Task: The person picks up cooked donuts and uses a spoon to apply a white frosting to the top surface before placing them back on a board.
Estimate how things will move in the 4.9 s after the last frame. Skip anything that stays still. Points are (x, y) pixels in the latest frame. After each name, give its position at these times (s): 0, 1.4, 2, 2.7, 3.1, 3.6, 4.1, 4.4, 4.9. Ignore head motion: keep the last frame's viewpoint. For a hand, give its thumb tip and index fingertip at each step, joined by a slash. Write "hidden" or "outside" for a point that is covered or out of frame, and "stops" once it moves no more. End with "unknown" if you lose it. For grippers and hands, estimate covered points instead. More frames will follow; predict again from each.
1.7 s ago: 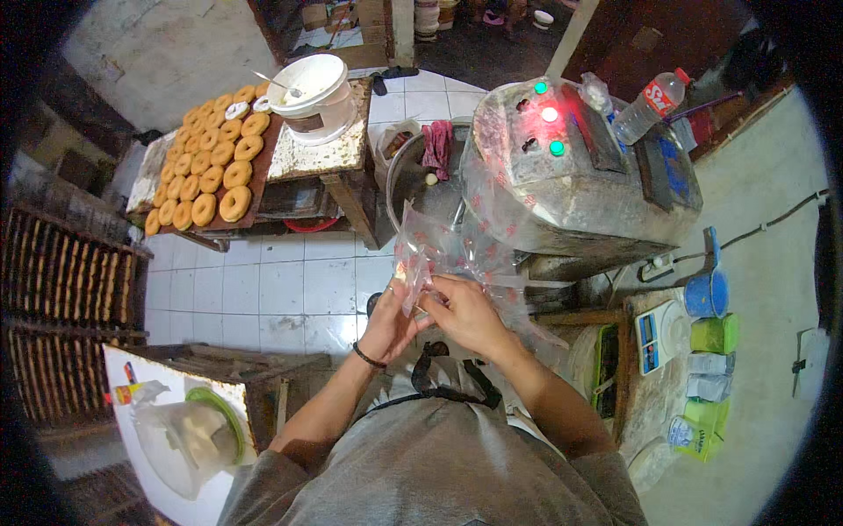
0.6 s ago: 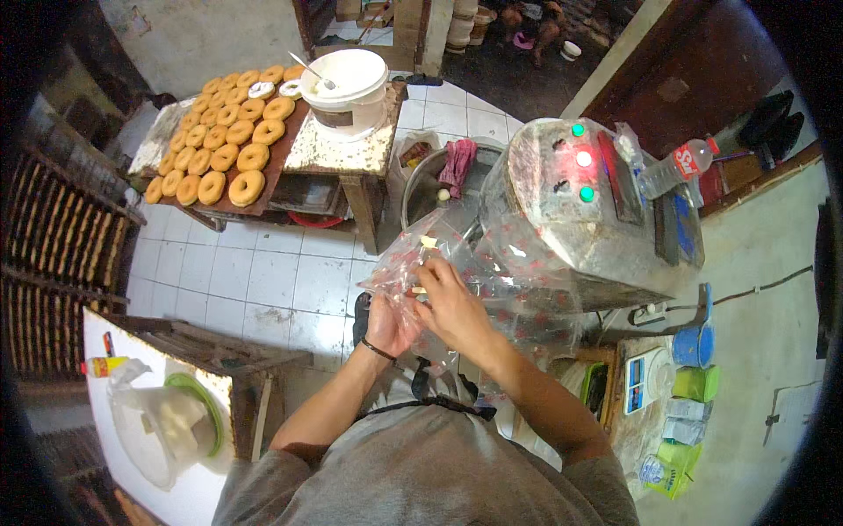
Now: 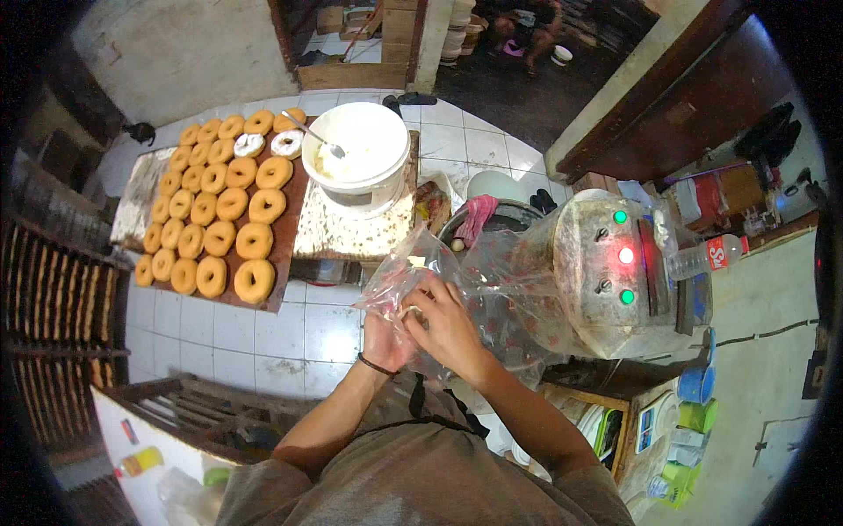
clear plastic bag with red print: (441, 287) (433, 254) (452, 168) (438, 173) hidden hidden hidden hidden hidden
left hand: (390, 293)/(409, 275) (406, 243)/(435, 242) (409, 150)/(433, 144) (446, 182)/(430, 167) (410, 346)/(411, 340) (371, 502)/(368, 501) (361, 491)/(361, 491) (363, 474)/(361, 473) (310, 432)/(309, 427)
right hand: (408, 317)/(411, 298) (426, 273)/(432, 270) (565, 240)/(547, 234) (508, 467)/(511, 463) (451, 363)/(443, 360) (392, 372)/(393, 363) (521, 404)/(526, 409) (521, 410)/(520, 416) (445, 357)/(438, 358)

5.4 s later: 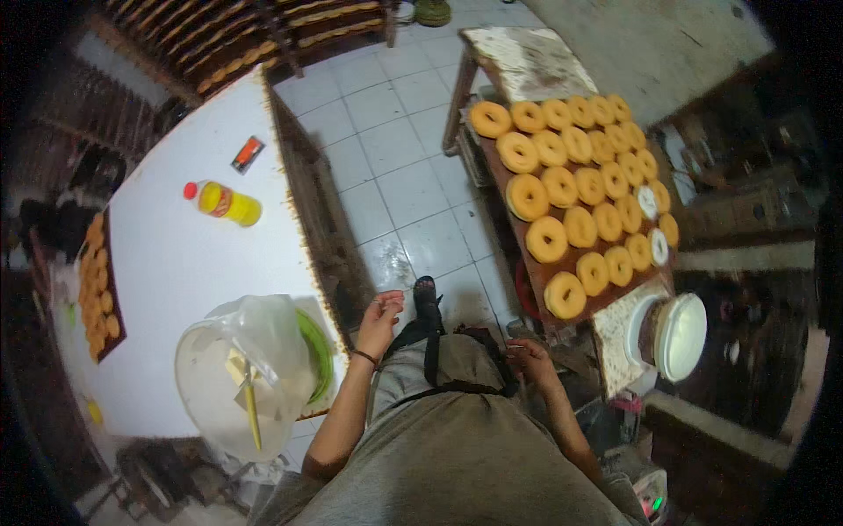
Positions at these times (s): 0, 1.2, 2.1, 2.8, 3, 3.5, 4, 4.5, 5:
metal spoon: (687, 304) (687, 304) (687, 304) (687, 304) (687, 304) (687, 304) (687, 304) (687, 304) (686, 329)
left hand: (397, 305)/(400, 296) (281, 93)/(284, 94) outside (545, 7)/(542, 9) (612, 44)/(610, 46) (634, 84)/(630, 85) (687, 200)/(688, 204) (675, 265)/(668, 272) (664, 264)/(654, 267)
right hand: (515, 350)/(509, 343) outside (509, 46)/(512, 50) (565, 50)/(564, 58) (566, 56)/(563, 62) (648, 114)/(645, 122) (655, 166)/(649, 172) (696, 247)/(689, 253) (687, 308)/(682, 312)

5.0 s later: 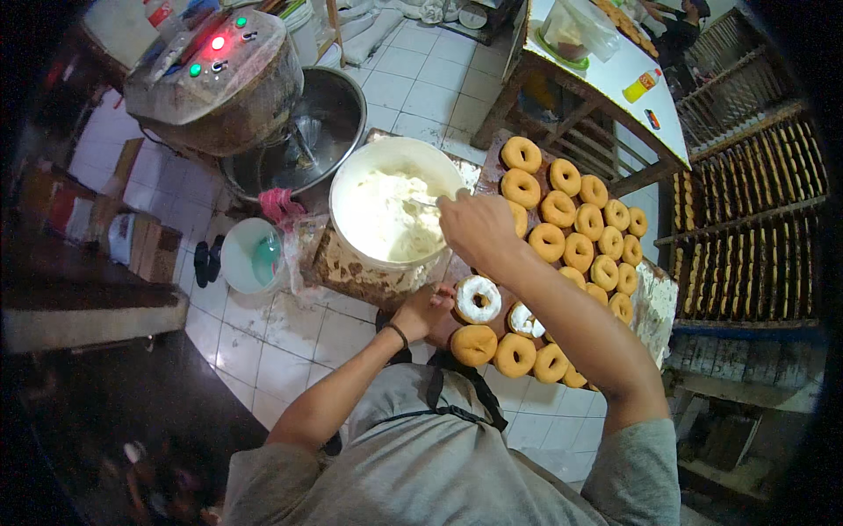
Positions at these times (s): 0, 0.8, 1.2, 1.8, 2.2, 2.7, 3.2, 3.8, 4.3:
metal spoon: (424, 204) (493, 220) (640, 356) (615, 358) (600, 352) (598, 360) (599, 369) (587, 353) (514, 320)
golden ring donut: (556, 328) (556, 328) (556, 328) (579, 353) (579, 364) (577, 354) (576, 354) (547, 374) (482, 346)
left hand: (451, 302)/(450, 294) (452, 303)/(453, 294) (557, 316)/(546, 300) (573, 315)/(590, 328) (568, 326)/(595, 340) (563, 322)/(592, 327) (558, 328)/(585, 328) (546, 338)/(567, 345) (479, 301)/(509, 317)
right hand: (453, 221)/(453, 213) (522, 250)/(506, 242) (635, 381)/(632, 375) (620, 379)/(613, 368) (610, 368)/(603, 357) (613, 375)/(608, 365) (613, 379)/(612, 367) (608, 358)/(608, 346) (543, 336)/(538, 321)

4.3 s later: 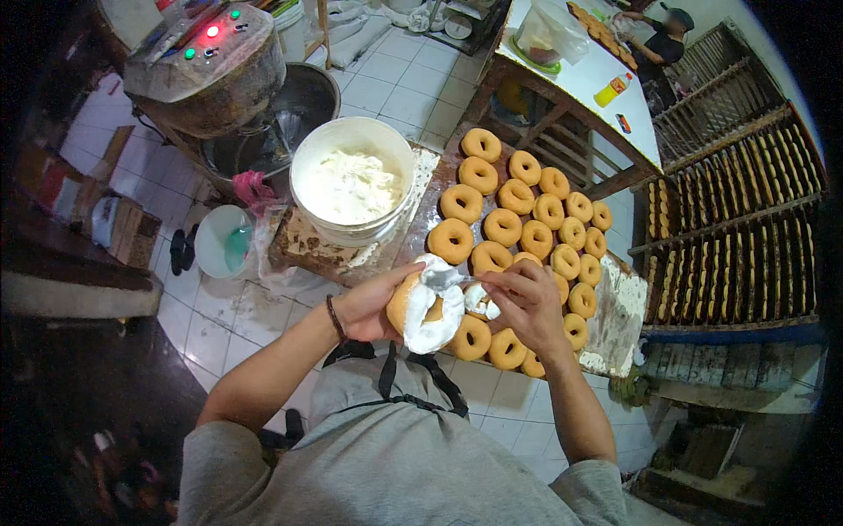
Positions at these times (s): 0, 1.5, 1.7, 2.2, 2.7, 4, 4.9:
metal spoon: (454, 279) (587, 375) (583, 381) (591, 353) (374, 183) (381, 209) (351, 212)
golden ring donut: (425, 309) (522, 312) hidden hidden hidden (520, 311) (520, 311)
golden ring donut: (549, 322) (549, 322) (552, 325) (542, 323) (337, 312) (287, 228) (297, 257)
left hand: (422, 263)/(454, 284) (524, 298)/(514, 290) (546, 318)/(532, 305) (541, 321)/(538, 300) (317, 283)/(359, 285) (255, 208)/(295, 203) (287, 220)/(318, 230)
right hand: (488, 301)/(480, 284) (586, 392)/(585, 385) (579, 403)/(578, 397) (583, 374)/(584, 364) (410, 192)/(407, 188) (392, 204)/(399, 204) (375, 217)/(376, 215)

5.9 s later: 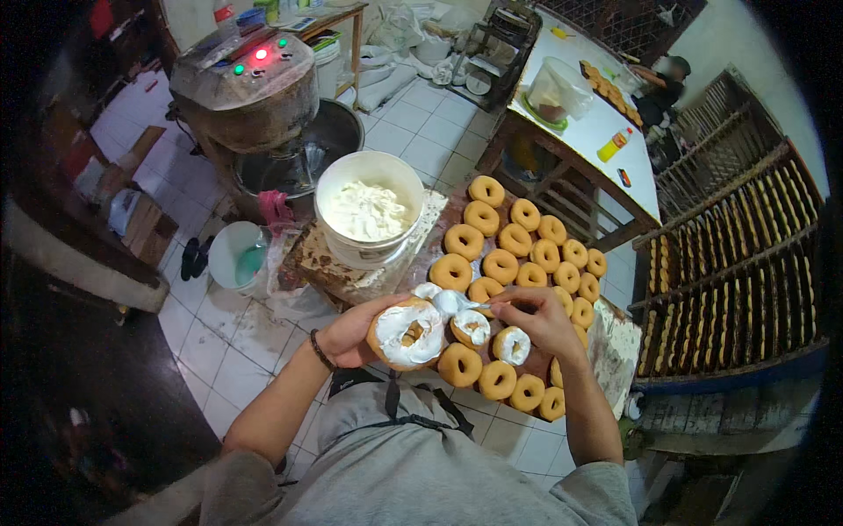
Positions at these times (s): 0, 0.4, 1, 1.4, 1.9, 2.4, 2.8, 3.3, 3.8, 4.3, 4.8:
metal spoon: (464, 304) (511, 370) (493, 377) (493, 347) (601, 390) (593, 438) (604, 413) (409, 204) (391, 203) (373, 207) (337, 242)
golden ring donut: (407, 334) (489, 388) (477, 353) (459, 355) (539, 362) stops
golden ring donut: (558, 372) (558, 372) (558, 372) (558, 372) (558, 372) (558, 372) (556, 358) (351, 323) (319, 254) (335, 233) (328, 221)
left hand: (404, 294)/(434, 309) (483, 349)/(503, 357) (467, 323)/(493, 333) (458, 322)/(482, 337) (528, 334)/(536, 339) (566, 367)/(557, 350) (556, 349)/(556, 337) (316, 290)/(358, 291) (282, 233)/(323, 227) (300, 209)/(339, 202) (296, 202)/(334, 193)
right hand: (495, 312)/(492, 307) (544, 377)/(543, 364) (516, 392)/(512, 382) (523, 361)/(523, 350) (605, 407)/(604, 399) (588, 454)/(585, 449) (595, 430)/(590, 425) (435, 218)/(434, 215) (415, 216)/(410, 216) (396, 224)/(395, 220) (365, 252)/(361, 241)

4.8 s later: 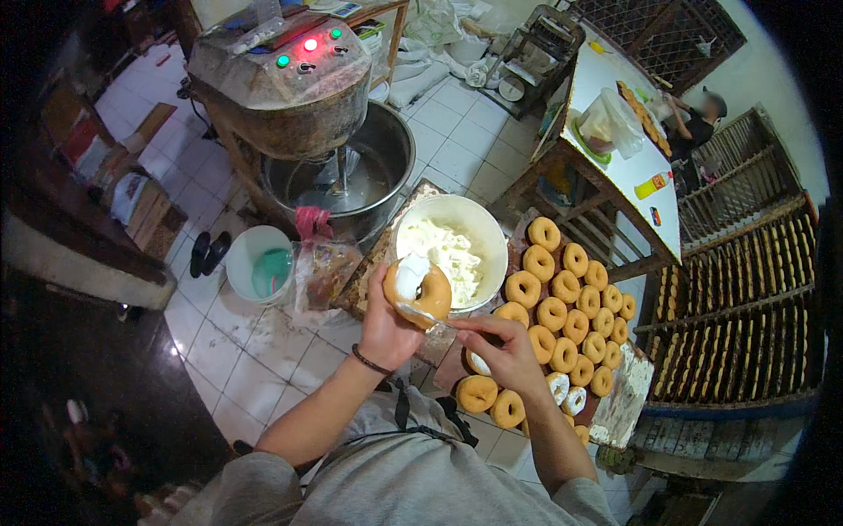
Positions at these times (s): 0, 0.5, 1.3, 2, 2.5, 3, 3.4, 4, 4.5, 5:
metal spoon: (429, 317) (471, 293) (455, 286) (425, 338) (472, 361) (597, 414) (611, 472) (569, 510) (613, 438) (499, 259)
golden ring donut: (416, 291) (381, 300) (401, 315) (400, 297) (427, 321) (543, 428) (595, 413) (595, 413) (595, 413) hidden
golden ring donut: (611, 354) (611, 354) (611, 354) (611, 354) (611, 354) (611, 354) (611, 354) (611, 354) (589, 377) (398, 370)
left hand: (385, 271)/(424, 257) (353, 266)/(393, 265) (381, 270)/(424, 280) (359, 282)/(395, 264) (392, 307)/(427, 290) (541, 398)/(562, 406) (578, 376)/(581, 373) (603, 350)/(600, 331) (589, 355)/(603, 359) (372, 350)/(411, 348)
right hand: (463, 333)/(456, 319) (500, 312)/(496, 301) (488, 310)/(483, 298) (453, 353)/(443, 344) (498, 381)/(494, 366) (606, 430)/(606, 421) (605, 486)/(602, 481) (563, 521)/(559, 518) (606, 454)/(602, 450) (514, 270)/(516, 270)

